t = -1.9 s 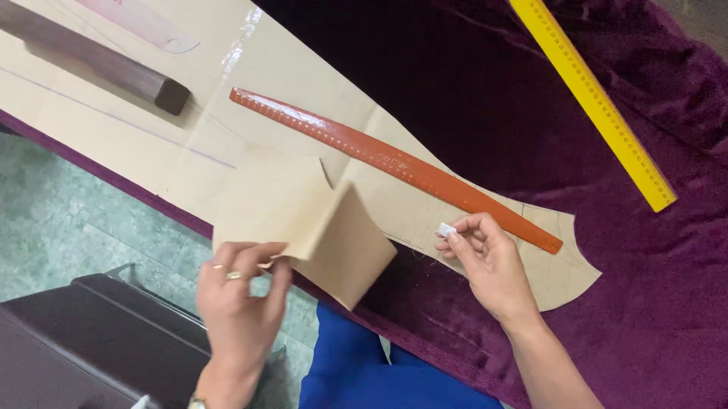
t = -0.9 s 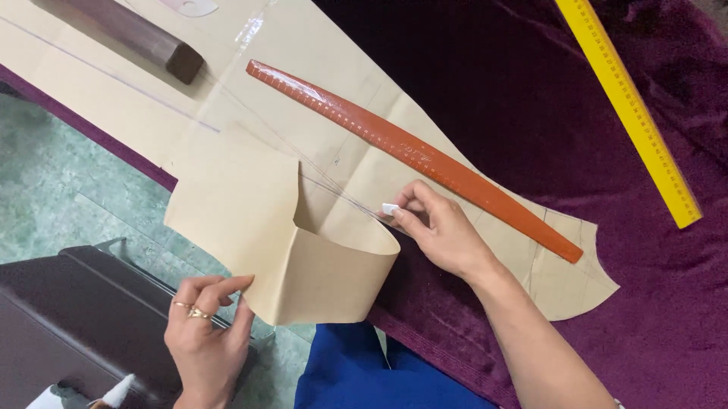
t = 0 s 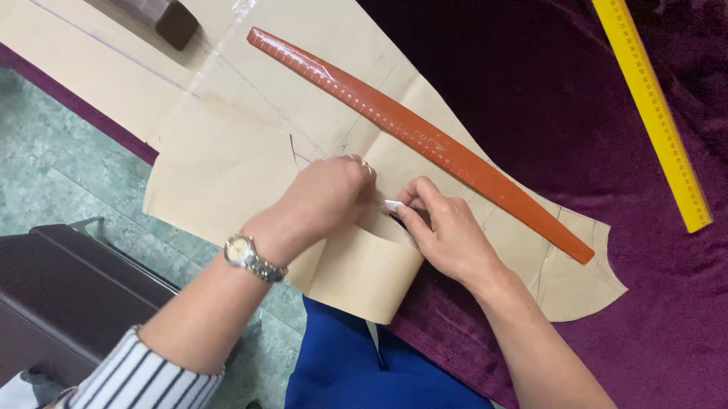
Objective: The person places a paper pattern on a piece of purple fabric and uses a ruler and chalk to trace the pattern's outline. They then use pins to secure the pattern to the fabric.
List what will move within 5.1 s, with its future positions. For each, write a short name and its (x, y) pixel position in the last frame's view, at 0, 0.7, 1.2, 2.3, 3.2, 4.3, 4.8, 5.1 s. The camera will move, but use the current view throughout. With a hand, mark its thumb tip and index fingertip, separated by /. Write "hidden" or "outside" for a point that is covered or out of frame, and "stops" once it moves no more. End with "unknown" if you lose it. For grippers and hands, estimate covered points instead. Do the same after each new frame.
white tailor's chalk: (394, 206) (389, 213) (389, 215) (399, 220) (421, 228) (435, 235) (464, 250) (452, 245)
beige paper pattern: (307, 142) (320, 139) (323, 146) (322, 142) (314, 132) stops
left hand: (360, 206)/(362, 199) (374, 210)/(370, 206) (376, 210)/(371, 206) (384, 209)/(373, 203) (410, 216)/(407, 214) (424, 225)/(414, 201) (424, 227)/(410, 210) (426, 227)/(410, 211)
right hand: (402, 210)/(401, 208) (395, 215)/(393, 214) (397, 219)/(392, 217) (411, 225)/(411, 228) (427, 233)/(427, 235) (446, 242)/(443, 244) (470, 254)/(471, 258) (457, 252)/(458, 255)

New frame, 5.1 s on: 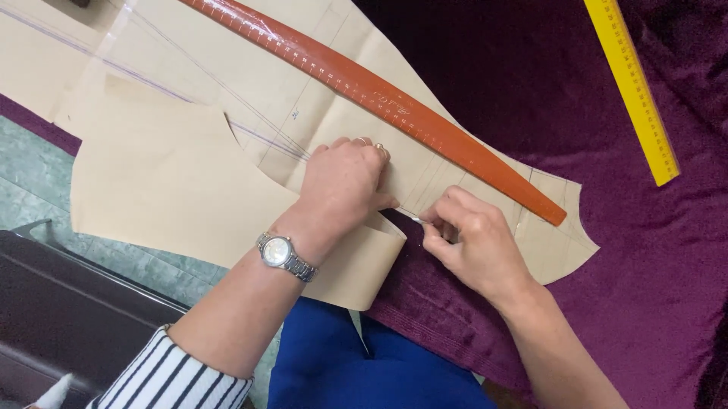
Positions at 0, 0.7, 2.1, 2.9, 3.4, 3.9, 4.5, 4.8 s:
white tailor's chalk: (419, 220) (476, 235) (155, 73) outside outside outside outside outside
beige paper pattern: (273, 119) (273, 119) (273, 119) (273, 119) (273, 119) (273, 119) (273, 119) outside
left hand: (391, 203)/(373, 187) (397, 205)/(366, 183) outside outside outside outside outside outside
right hand: (425, 227)/(426, 230) (479, 240)/(480, 241) (153, 85)/(169, 84) outside outside outside outside outside

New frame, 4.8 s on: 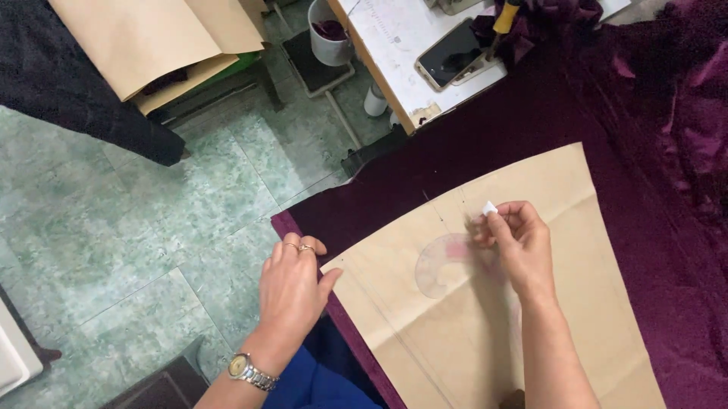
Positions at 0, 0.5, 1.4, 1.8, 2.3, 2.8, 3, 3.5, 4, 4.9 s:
white tailor's chalk: (489, 209) (496, 230) (463, 230) (443, 232) (441, 237) (343, 256) (332, 258) (327, 260) (326, 256) (314, 270)
left hand: (338, 272)/(321, 255) (329, 267)/(316, 270) (326, 269)/(315, 272) (354, 289)/(358, 275) (383, 320)/(377, 278) (373, 328)/(368, 305) (370, 327)/(366, 315) (372, 326)/(371, 310) (370, 330)/(371, 318) (372, 321)/(367, 298)
right hand: (490, 212)/(493, 216) (498, 236)/(498, 236) (461, 234)/(465, 231) (446, 237)/(445, 235) (444, 240)/(445, 238) (350, 257)/(350, 258) (338, 258)/(338, 261) (332, 260)/(335, 263) (334, 259)/(333, 260) (318, 264)/(324, 270)

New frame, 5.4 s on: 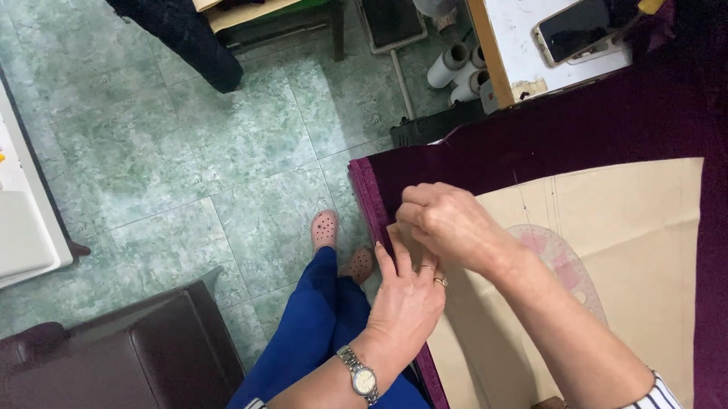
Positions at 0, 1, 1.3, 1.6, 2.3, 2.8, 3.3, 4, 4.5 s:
white tailor's chalk: hidden hidden hidden hidden hidden (460, 200) (446, 205) (465, 197) (480, 193)
left hand: (433, 289)/(433, 264) (437, 289)/(437, 261) (438, 286)/(439, 262) (438, 288)/(439, 262) (433, 285)/(441, 258) (433, 259)/(434, 219) (455, 287)/(460, 249) (460, 276)/(466, 241) (461, 268)/(465, 243)
right hand: (411, 217)/(418, 226) (434, 214)/(433, 220) (429, 210)/(429, 223) (439, 208)/(444, 221) (450, 204)/(447, 218) (471, 198)/(469, 201) (464, 204)/(458, 205) (478, 195)/(479, 200) (486, 192)/(495, 202)

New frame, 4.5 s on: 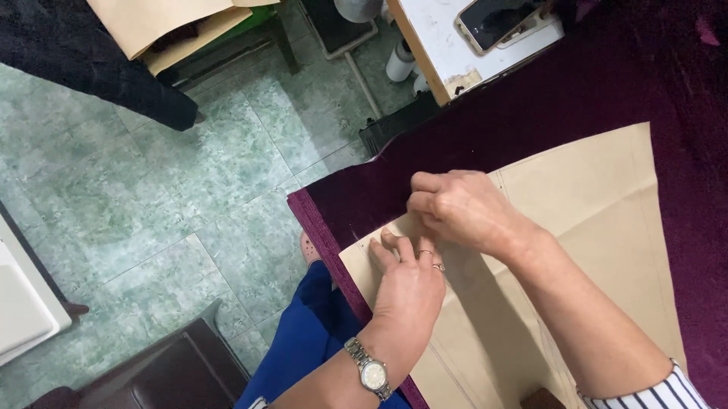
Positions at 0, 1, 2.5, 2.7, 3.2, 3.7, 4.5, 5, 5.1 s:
white tailor's chalk: (422, 206) (450, 191) hidden hidden (473, 185) hidden hidden (516, 165) (511, 169)
left hand: (423, 281)/(426, 253) (462, 278)/(466, 235) (473, 262)/(471, 245) (478, 255)/(479, 227) (498, 258)/(494, 242) (488, 260)/(492, 239) (495, 251)/(492, 229) (528, 244)/(526, 230) (524, 246)/(521, 238)
right hand: (428, 204)/(437, 214) (470, 189)/(462, 192) (464, 185)/(491, 197) (497, 181)/(509, 185) (492, 179)/(492, 188) (492, 176)/(514, 186) (510, 172)/(524, 182) (536, 164)/(533, 168) (531, 166)/(532, 174)

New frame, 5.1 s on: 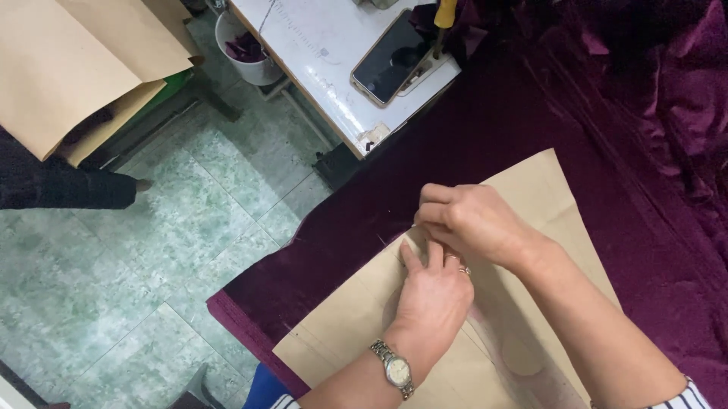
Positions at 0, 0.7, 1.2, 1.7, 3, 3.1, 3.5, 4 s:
white tailor's chalk: (414, 225) (434, 208) (447, 201) (459, 194) (461, 199) (461, 199) (473, 193) (486, 184)
left hand: (451, 291)/(450, 279) (443, 282)/(447, 259) (444, 283)/(444, 265) (484, 282)/(487, 246) (470, 295)/(487, 238) (471, 285)/(489, 237) (474, 282)/(492, 232) (499, 264)/(506, 238)
right hand: (432, 219)/(434, 228) (450, 208)/(452, 212) (431, 211)/(449, 217) (472, 195)/(475, 196) (480, 193)/(479, 204) (481, 192)/(483, 204) (505, 183)/(517, 187) (504, 185)/(500, 186)

